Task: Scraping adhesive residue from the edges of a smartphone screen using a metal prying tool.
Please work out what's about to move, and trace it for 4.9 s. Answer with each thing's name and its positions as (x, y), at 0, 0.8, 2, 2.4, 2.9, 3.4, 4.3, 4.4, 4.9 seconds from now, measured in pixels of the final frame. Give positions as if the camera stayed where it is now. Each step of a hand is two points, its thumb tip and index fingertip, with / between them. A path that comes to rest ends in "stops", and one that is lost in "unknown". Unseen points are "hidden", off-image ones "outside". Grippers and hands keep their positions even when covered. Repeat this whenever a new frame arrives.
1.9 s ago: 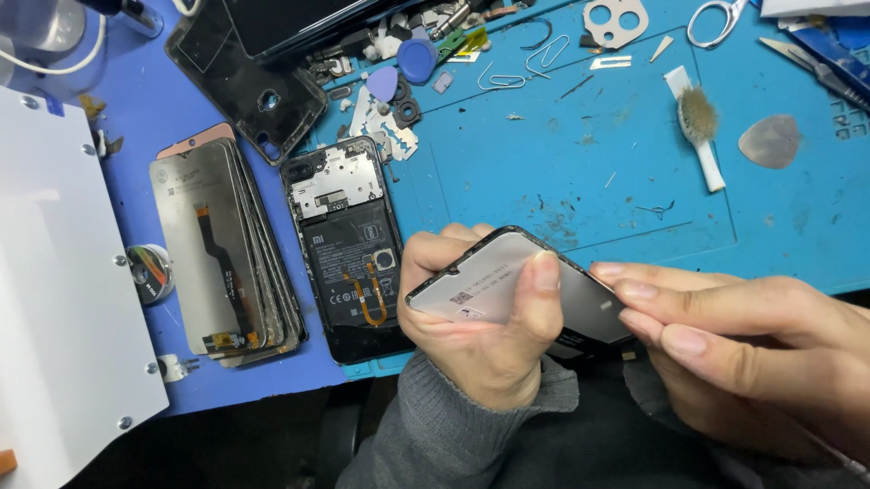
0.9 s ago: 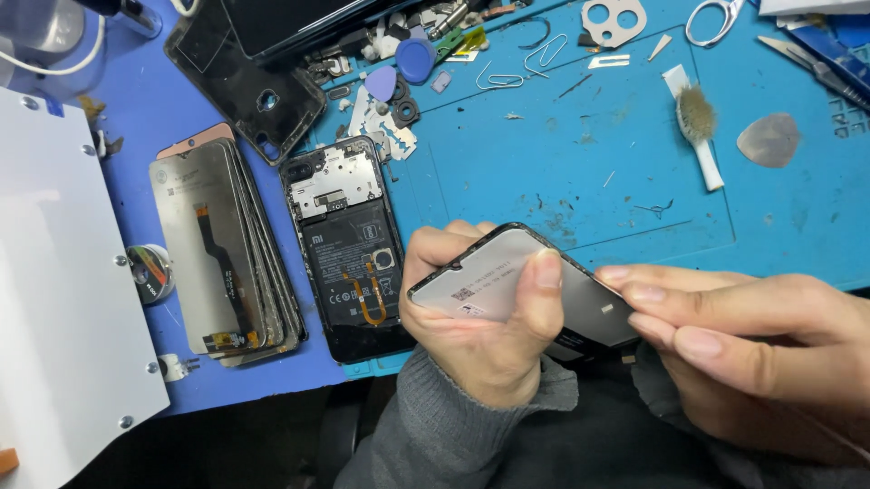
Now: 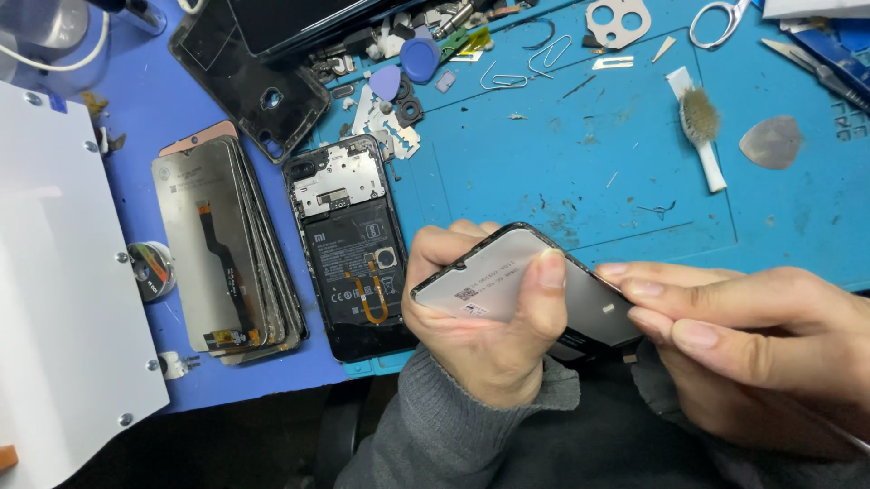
white-backed smartphone screen with flex cable: (534, 293) (547, 309) (576, 304) (555, 278) (589, 198) (593, 189) (602, 188) stops
metal prying tool: (807, 413) (800, 408) (673, 222) (705, 205) (739, 208) (743, 197) (756, 193) stops
left hand: (555, 258)/(491, 274) (550, 262)/(492, 277) (556, 236)/(518, 190) (526, 232)/(489, 172) (634, 313)/(493, 139) (614, 284)/(493, 135) (584, 283)/(499, 136) stops
right hand: (688, 344)/(625, 321) (619, 353)/(665, 339) (623, 224)/(620, 231) (650, 227)/(624, 205) (658, 227)/(654, 186) (662, 214)/(639, 174) (672, 213)/(654, 166) (672, 213)/(656, 162) (674, 208)/(658, 158)

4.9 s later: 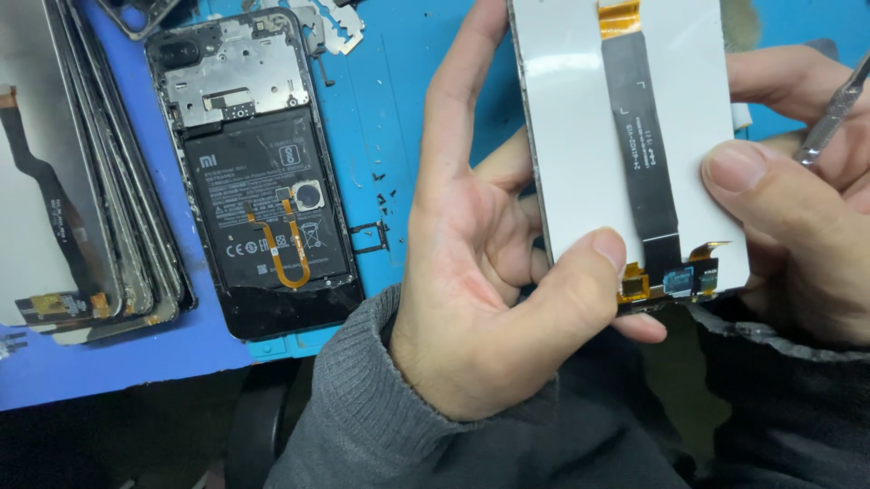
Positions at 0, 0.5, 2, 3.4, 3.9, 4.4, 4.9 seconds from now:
white-backed smartphone screen with flex cable: (628, 109) (625, 108) (620, 109) (462, 58) (386, 98) (411, 97) (409, 94)
metal prying tool: (825, 128) (828, 120) (820, 120) outside (852, 210) (833, 178) (806, 184)
left hand: (613, 241)/(484, 11) (610, 240)/outside (616, 234)/outside (599, 165)/(437, 4) (558, 149)/(518, 56) (557, 147)/(496, 15) (564, 155)/(510, 22)
right hand: (711, 150)/(682, 89) (710, 151)/(676, 96) (706, 151)/(671, 93) outside (696, 220)/(719, 194) (833, 167)/(829, 135) (795, 165)/(783, 165)

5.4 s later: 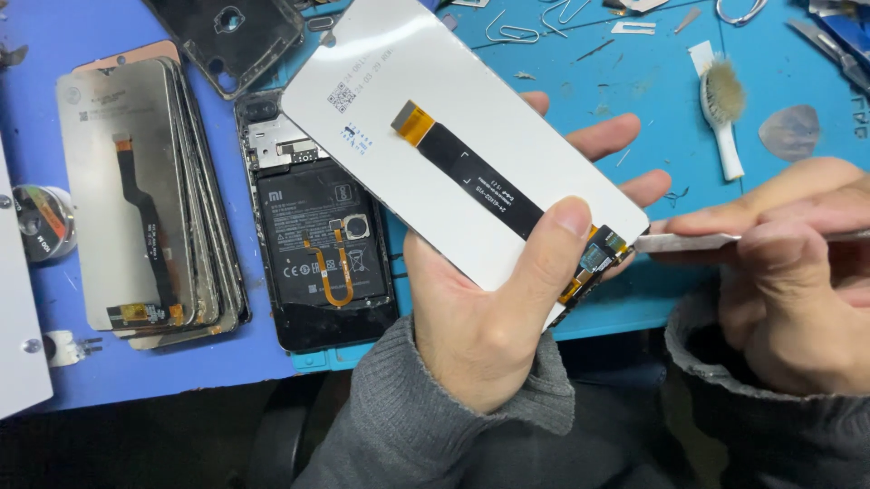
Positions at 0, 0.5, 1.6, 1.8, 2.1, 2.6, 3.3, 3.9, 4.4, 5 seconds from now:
metal prying tool: (791, 239) (793, 239) (776, 260) (785, 240) (787, 258) (782, 251) (794, 250) (783, 257) (792, 254) (775, 268)
right hand: (791, 223)/(797, 212) (787, 224)/(784, 219) (755, 242)/(761, 235) (773, 231)/(740, 247) (789, 250)/(765, 247) (767, 245)/(777, 227) (792, 231)/(782, 226) (767, 248)/(778, 229) (779, 242)/(789, 226) (751, 255)/(773, 244)

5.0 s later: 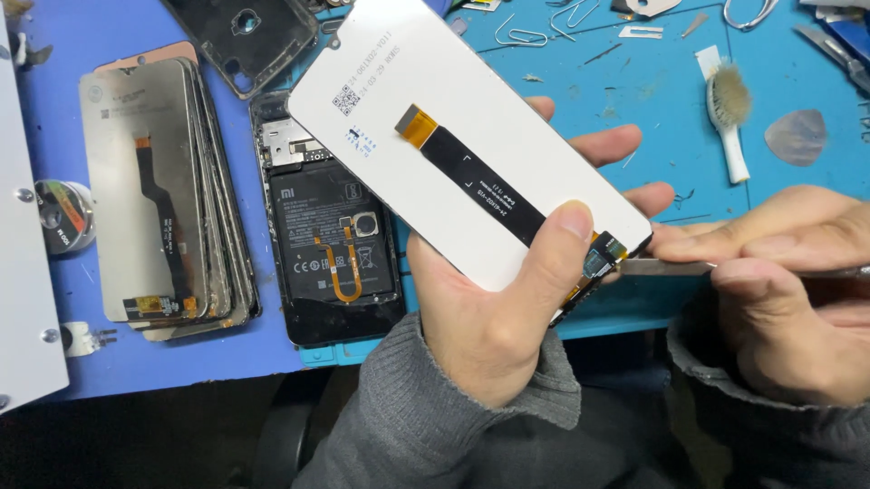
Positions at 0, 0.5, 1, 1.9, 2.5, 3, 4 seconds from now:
white-backed smartphone screen with flex cable: (469, 163) (468, 163) (448, 161) (455, 175) (462, 162) stops
metal prying tool: (775, 270) (793, 270) (814, 255) (794, 254) (780, 253) (762, 269) (748, 289)
left hand: (584, 212)/(541, 111) (582, 212)/(536, 111) (555, 207)/(516, 107) (563, 223)/(498, 102) (569, 215)/(520, 106) (566, 215)/(544, 134) (564, 210)/(553, 142)
right hand: (752, 256)/(773, 246) (785, 263)/(779, 253) (811, 231)/(729, 246) unknown

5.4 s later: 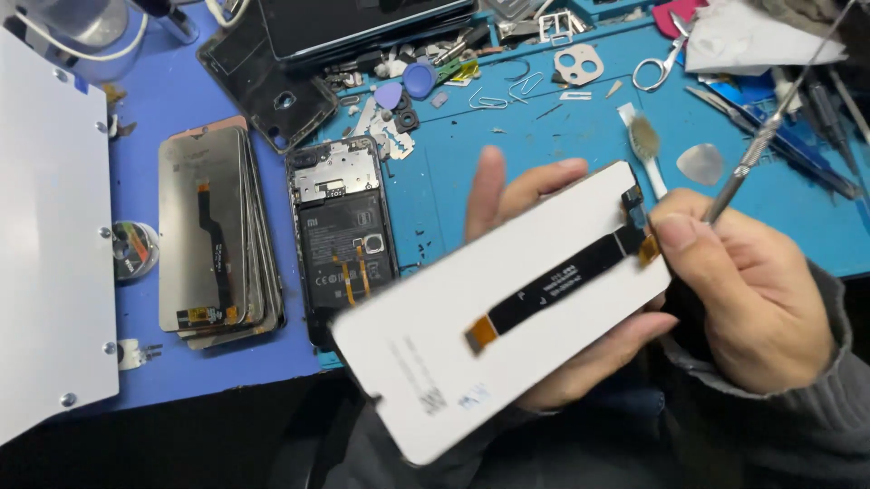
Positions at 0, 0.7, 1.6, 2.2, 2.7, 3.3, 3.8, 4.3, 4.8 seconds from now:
white-backed smartphone screen with flex cable: (510, 307) (605, 332) (576, 316) (580, 291) (577, 286) (576, 305) (577, 310) stops
metal prying tool: (756, 149) (672, 135) (774, 241) (731, 219) (725, 222) (718, 230) (719, 224) (719, 221) (726, 218)
left hand: (666, 314)/(492, 151) (611, 247)/(616, 179) (611, 238)/(590, 229) (604, 229)/(609, 221) (603, 226)/(607, 217) (604, 240)/(609, 232) (606, 242)/(605, 234) stops
right hand: (669, 221)/(652, 274) (669, 197)/(654, 211) (795, 180)/(734, 221) (739, 209)/(701, 219) (735, 208)/(678, 220) (713, 199)/(674, 230) (711, 201)/(676, 224) (712, 195)/(678, 223) (714, 192)/(683, 226)

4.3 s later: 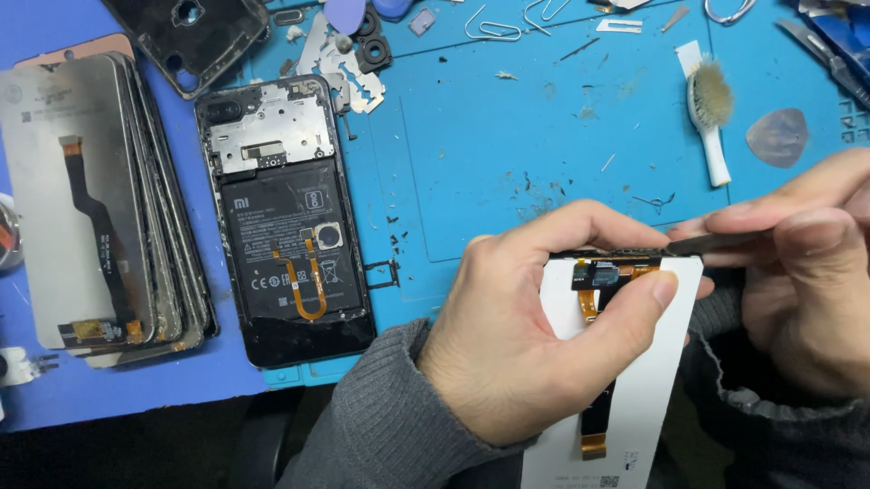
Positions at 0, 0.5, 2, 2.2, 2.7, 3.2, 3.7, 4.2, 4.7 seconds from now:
white-backed smartphone screen with flex cable: (610, 374) (615, 376) (610, 380) (610, 380) (609, 381) (612, 383) (612, 387) (616, 343) (617, 356)
metal prying tool: (805, 234) (820, 233) (804, 242) (819, 243) (803, 244) (814, 241) (815, 249) outside outside
left hand: (667, 284)/(662, 263) (672, 282)/(668, 263) (672, 287)/(665, 264) (673, 288)/(666, 266) (671, 287)/(665, 265) (677, 290)/(667, 267) (679, 292)/(671, 269) (670, 294)/(651, 278) (687, 299)/(667, 271)
right hand: (808, 199)/(737, 225) (817, 199)/(746, 232) (798, 206)/(734, 238) (816, 208)/(801, 219) (794, 214)/(740, 238) (798, 209)/(778, 231) (803, 213)/(772, 230) (739, 237)/(810, 232) (771, 233)/(846, 227)

